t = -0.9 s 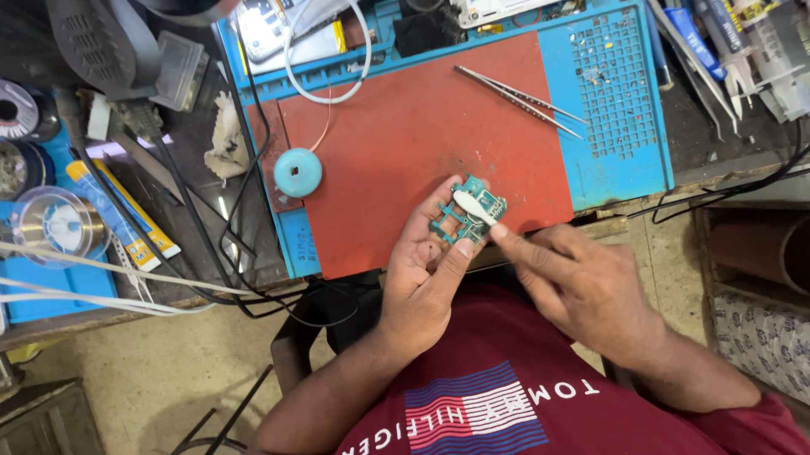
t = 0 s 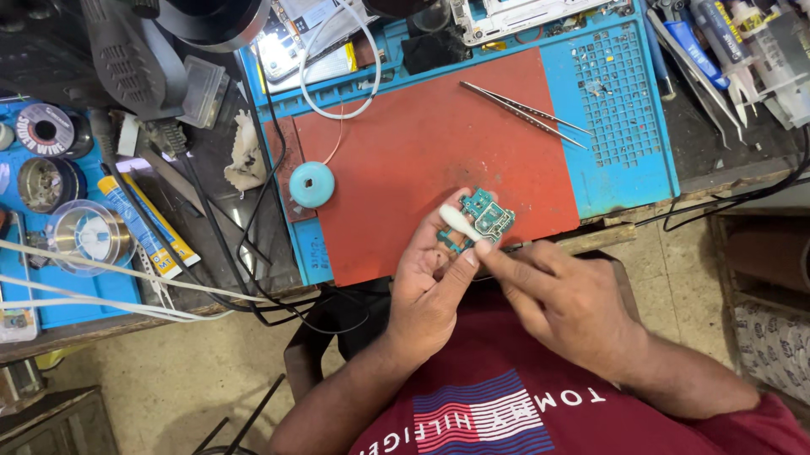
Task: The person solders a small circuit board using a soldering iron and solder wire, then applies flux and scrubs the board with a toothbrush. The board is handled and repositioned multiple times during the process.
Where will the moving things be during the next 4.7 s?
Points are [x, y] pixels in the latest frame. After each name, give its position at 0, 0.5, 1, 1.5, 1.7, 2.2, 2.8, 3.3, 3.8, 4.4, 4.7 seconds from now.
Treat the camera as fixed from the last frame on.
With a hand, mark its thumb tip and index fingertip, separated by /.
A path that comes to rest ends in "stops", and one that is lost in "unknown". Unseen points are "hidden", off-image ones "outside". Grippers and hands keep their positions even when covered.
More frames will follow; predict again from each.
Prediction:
small green circuit board: [477, 221] [473, 225] [538, 220] [636, 236] [683, 235] [752, 230] [745, 229] [729, 223] [722, 215] [713, 206] [721, 206]
white toothbrush: [473, 235] [500, 212] [662, 209] [702, 219] [748, 211] [761, 229] [740, 236] [788, 221] [749, 223] [741, 215] [761, 222]
left hand: [474, 251]/[467, 193] [473, 254]/[463, 195] [540, 256]/[539, 177] [647, 263]/[670, 197] [681, 263]/[717, 198] [739, 261]/[794, 194] [742, 259]/[785, 185] [733, 259]/[771, 175] [727, 265]/[765, 167] [710, 250]/[757, 160] [718, 255]/[756, 151]
right hand: [514, 272]/[490, 237] [518, 267]/[501, 231] [685, 221]/[671, 204] [725, 218]/[693, 216] [766, 212]/[730, 207] outside/[778, 228] [791, 227]/[759, 235] [779, 222]/[744, 230] [785, 211]/[754, 220] [776, 215]/[733, 219] [756, 223]/[738, 225]

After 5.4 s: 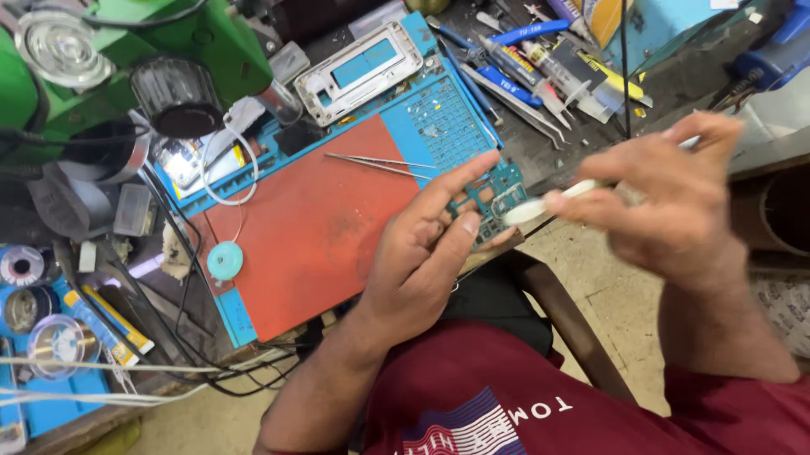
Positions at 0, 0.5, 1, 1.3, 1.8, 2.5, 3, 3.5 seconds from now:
small green circuit board: [491, 202] [508, 204] [495, 184] [495, 186] [490, 171] [475, 171] [482, 171] [471, 173]
white toothbrush: [559, 198] [535, 222] [534, 202] [512, 219] [537, 186] [495, 218] [528, 188] [497, 207]
left hand: [477, 221]/[495, 162] [487, 218]/[506, 154] [459, 204]/[475, 147] [464, 207]/[484, 157] [452, 204]/[457, 145] [441, 196]/[448, 138] [445, 195]/[457, 143] [437, 197]/[448, 147]
right hand: [569, 193]/[537, 212] [566, 200]/[542, 220] [543, 214]/[513, 214] [547, 195]/[518, 211] [532, 201]/[505, 197] [530, 213]/[503, 200] [535, 210]/[503, 198] [524, 213]/[494, 200]

